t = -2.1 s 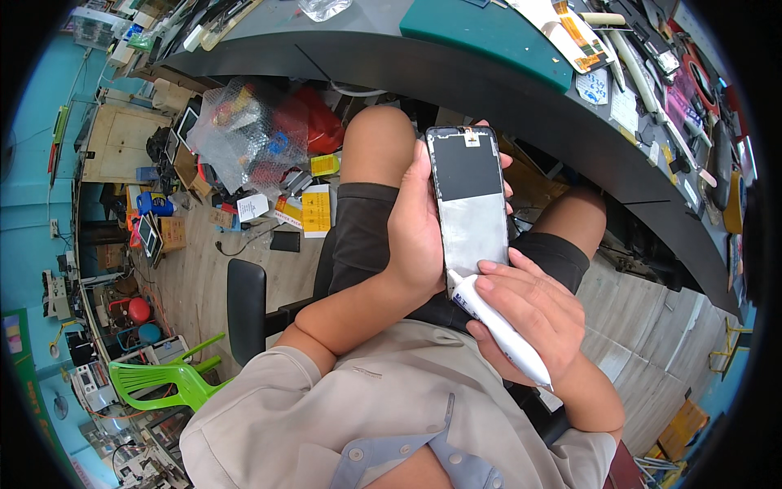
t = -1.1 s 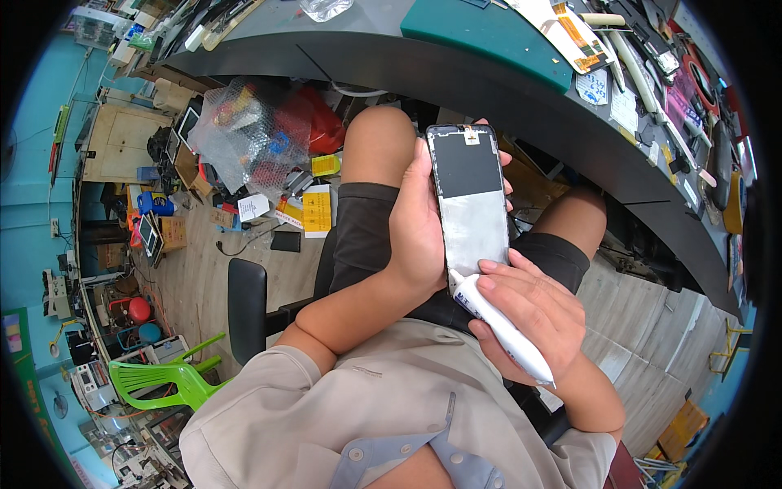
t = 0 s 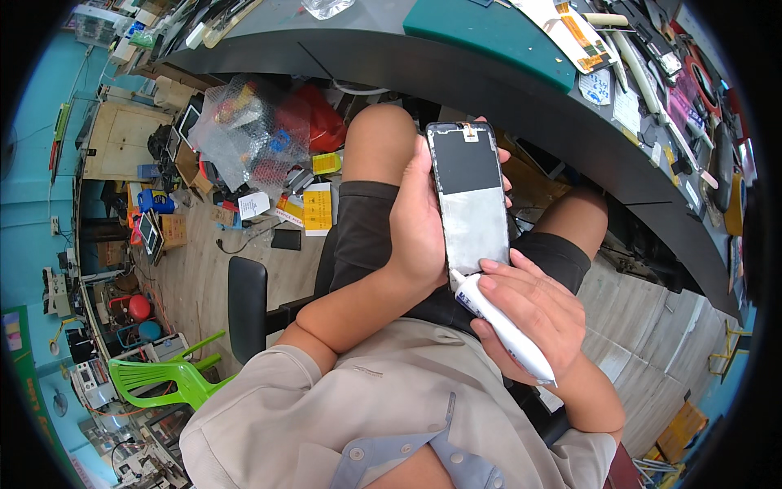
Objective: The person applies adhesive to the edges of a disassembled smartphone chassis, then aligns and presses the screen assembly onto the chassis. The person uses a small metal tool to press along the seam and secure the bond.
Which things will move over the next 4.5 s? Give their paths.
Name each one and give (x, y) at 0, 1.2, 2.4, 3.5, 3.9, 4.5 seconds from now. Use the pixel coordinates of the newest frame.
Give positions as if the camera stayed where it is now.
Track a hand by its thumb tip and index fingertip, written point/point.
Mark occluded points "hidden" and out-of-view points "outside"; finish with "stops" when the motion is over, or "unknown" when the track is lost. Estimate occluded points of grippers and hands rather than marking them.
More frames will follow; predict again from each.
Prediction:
black and silver smartphone chassis: (470, 199) (465, 195) (462, 193) (457, 190) stops
left hand: (417, 138)/(483, 124) (409, 134)/(475, 120) (406, 136)/(471, 119) (401, 132)/(465, 113) (398, 132)/(462, 113) (394, 131)/(459, 113)

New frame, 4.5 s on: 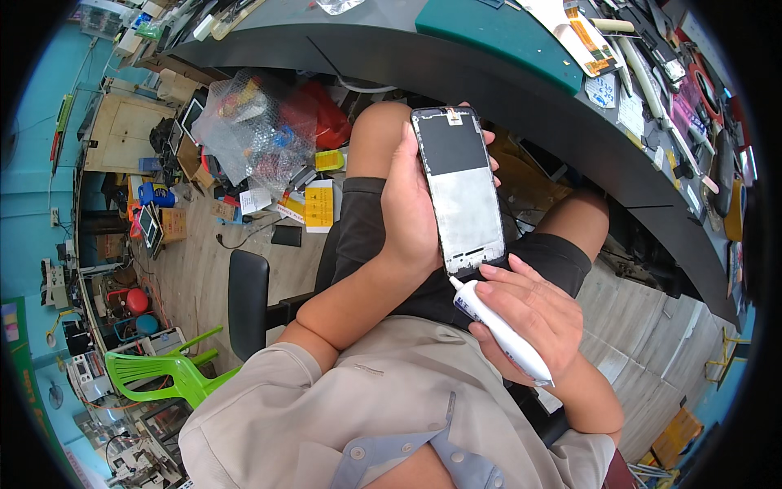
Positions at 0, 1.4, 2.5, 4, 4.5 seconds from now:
black and silver smartphone chassis: (459, 185) hidden (462, 196) (506, 268) (508, 293)
white glue tube with blue and red label: (503, 333) (506, 333) (603, 267) (640, 234) (630, 229)
right hand: (469, 318)/(482, 290) (471, 318)/(483, 291) (593, 279)/(580, 230) (634, 243)/(614, 203) (639, 241)/(606, 217)

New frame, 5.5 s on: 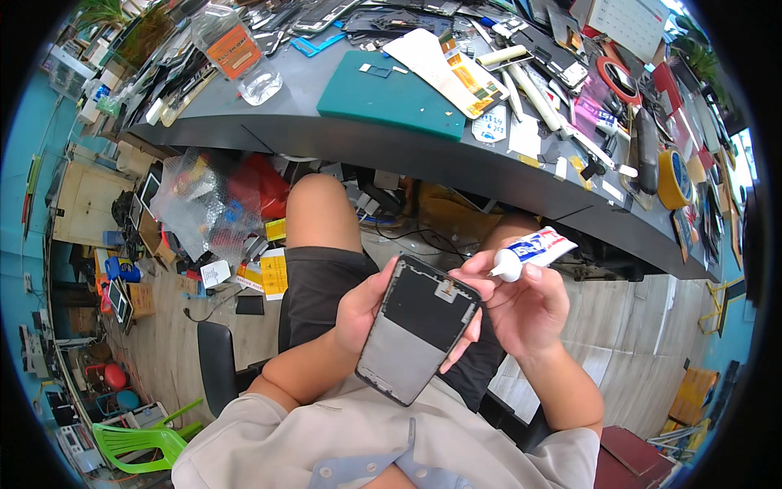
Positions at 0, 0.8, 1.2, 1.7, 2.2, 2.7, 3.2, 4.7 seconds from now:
black and silver smartphone chassis: (418, 330) (433, 321) (433, 318) (433, 318) (432, 317) (431, 317) (415, 321) (408, 331)
white glue tube with blue and red label: (533, 252) (524, 328) (524, 322) (525, 320) (529, 319) (529, 319) (566, 252) (532, 259)
left hand: (384, 252)/(482, 283) (406, 262)/(472, 256) (408, 262)/(474, 250) (405, 255)/(478, 257) (407, 258)/(473, 251) (406, 259)/(471, 250) (369, 246)/(471, 257) (369, 249)/(471, 279)
right hand: (533, 269)/(497, 248) (475, 320)/(498, 277) (474, 314)/(496, 271) (474, 313)/(498, 267) (477, 311)/(499, 268) (478, 309)/(499, 268) (563, 252)/(532, 234) (540, 258)/(496, 255)

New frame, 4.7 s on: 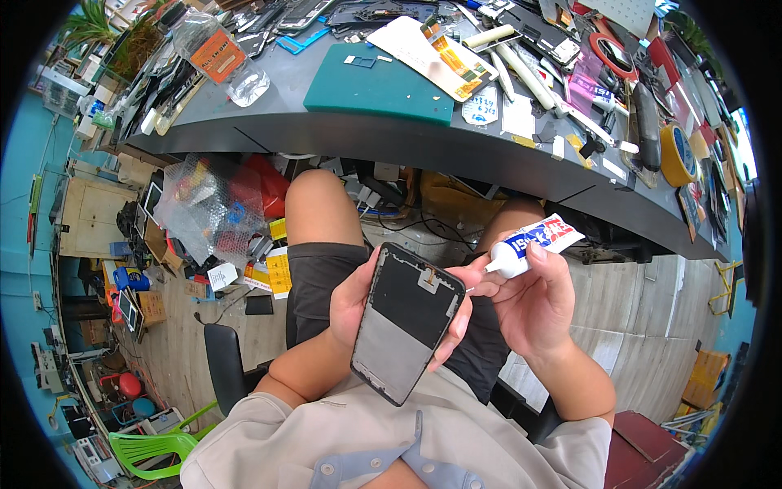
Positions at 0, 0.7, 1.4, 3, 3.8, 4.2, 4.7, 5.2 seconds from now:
black and silver smartphone chassis: (407, 324) (408, 323) (408, 322) (410, 318) (423, 286) (413, 260) (409, 259) (396, 253)
left hand: (364, 242)/(469, 267) (366, 241)/(468, 267) (368, 240)/(470, 266) (384, 239)/(473, 272) (405, 220)/(474, 235) (393, 207)/(450, 211) (386, 208)/(441, 207) (368, 203)/(422, 197)
right hand: (541, 242)/(496, 241) (541, 242)/(499, 241) (536, 244)/(495, 242) (509, 249)/(485, 259) (683, 171)/(692, 183) (680, 147)/(696, 163) (637, 62)/(647, 61) (590, 33)/(599, 35)

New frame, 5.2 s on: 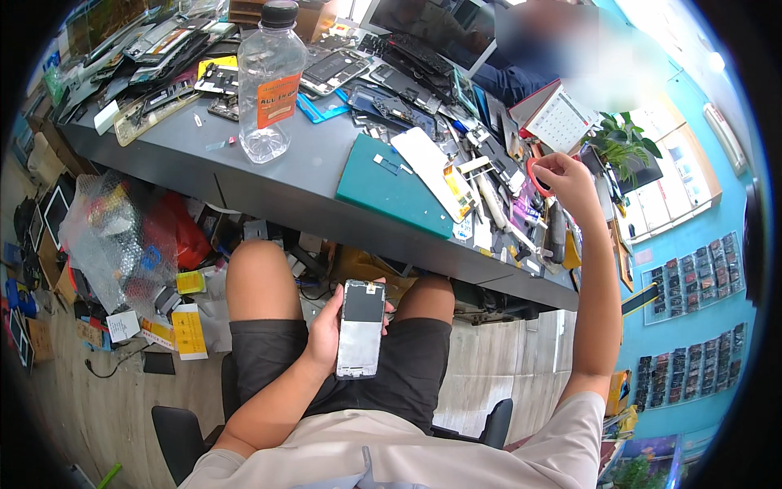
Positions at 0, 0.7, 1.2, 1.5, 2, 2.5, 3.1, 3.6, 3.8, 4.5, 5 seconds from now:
black and silver smartphone chassis: (362, 328) (363, 326) (371, 335) (389, 358) (430, 371) (420, 385) (423, 393) stops
phone screen panel with orange flex cable: hidden hidden (541, 116) (512, 242) (447, 310) (456, 350) (456, 356) (453, 358) stops
left hand: (339, 283)/(382, 280) (340, 283)/(378, 278) (353, 289)/(393, 284) (373, 317)/(415, 299) (437, 336)/(452, 318) (436, 355)/(451, 355) (438, 368)/(456, 364) (438, 371)/(455, 366) (439, 373)/(454, 367) (439, 370)/(454, 363) (440, 375)/(449, 363)
right hand: (537, 167)/(540, 166) (497, 131)/(513, 147) (532, 137)/(556, 130) (499, 281)/(539, 245) (439, 353)/(474, 324) (469, 339)/(478, 319) (467, 345)/(472, 334) stops

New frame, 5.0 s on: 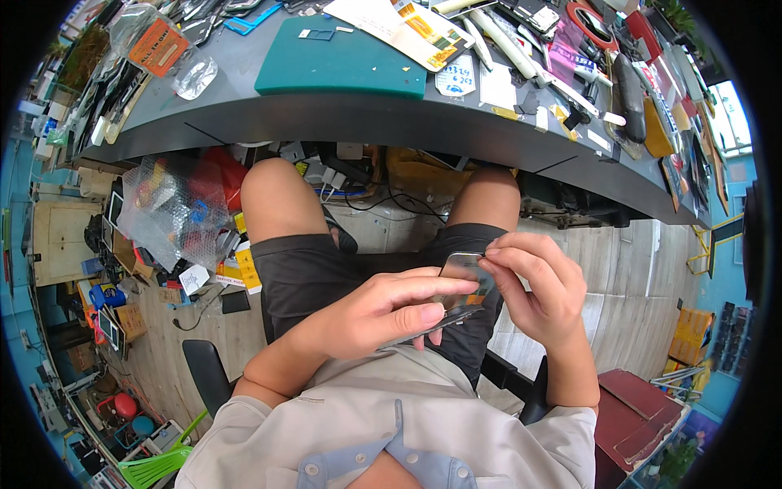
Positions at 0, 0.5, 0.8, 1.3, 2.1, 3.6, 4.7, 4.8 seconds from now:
black and silver smartphone chassis: (422, 331) (446, 309) (449, 309) (452, 309) (450, 307) (449, 307) (415, 319) (413, 318)
left hand: (439, 309)/(472, 288) (449, 318)/(472, 278) (453, 321)/(473, 277) (454, 324)/(472, 279) (451, 320)/(470, 276) (455, 322)/(471, 276) (435, 291)/(467, 282) (431, 287)/(468, 280)
right hand: (489, 261)/(497, 251) (491, 261)/(500, 253) (494, 261)/(501, 254) (496, 266)/(505, 257) (496, 271)/(494, 255) (494, 265)/(501, 255) (529, 245)/(528, 229) (530, 250)/(529, 227)

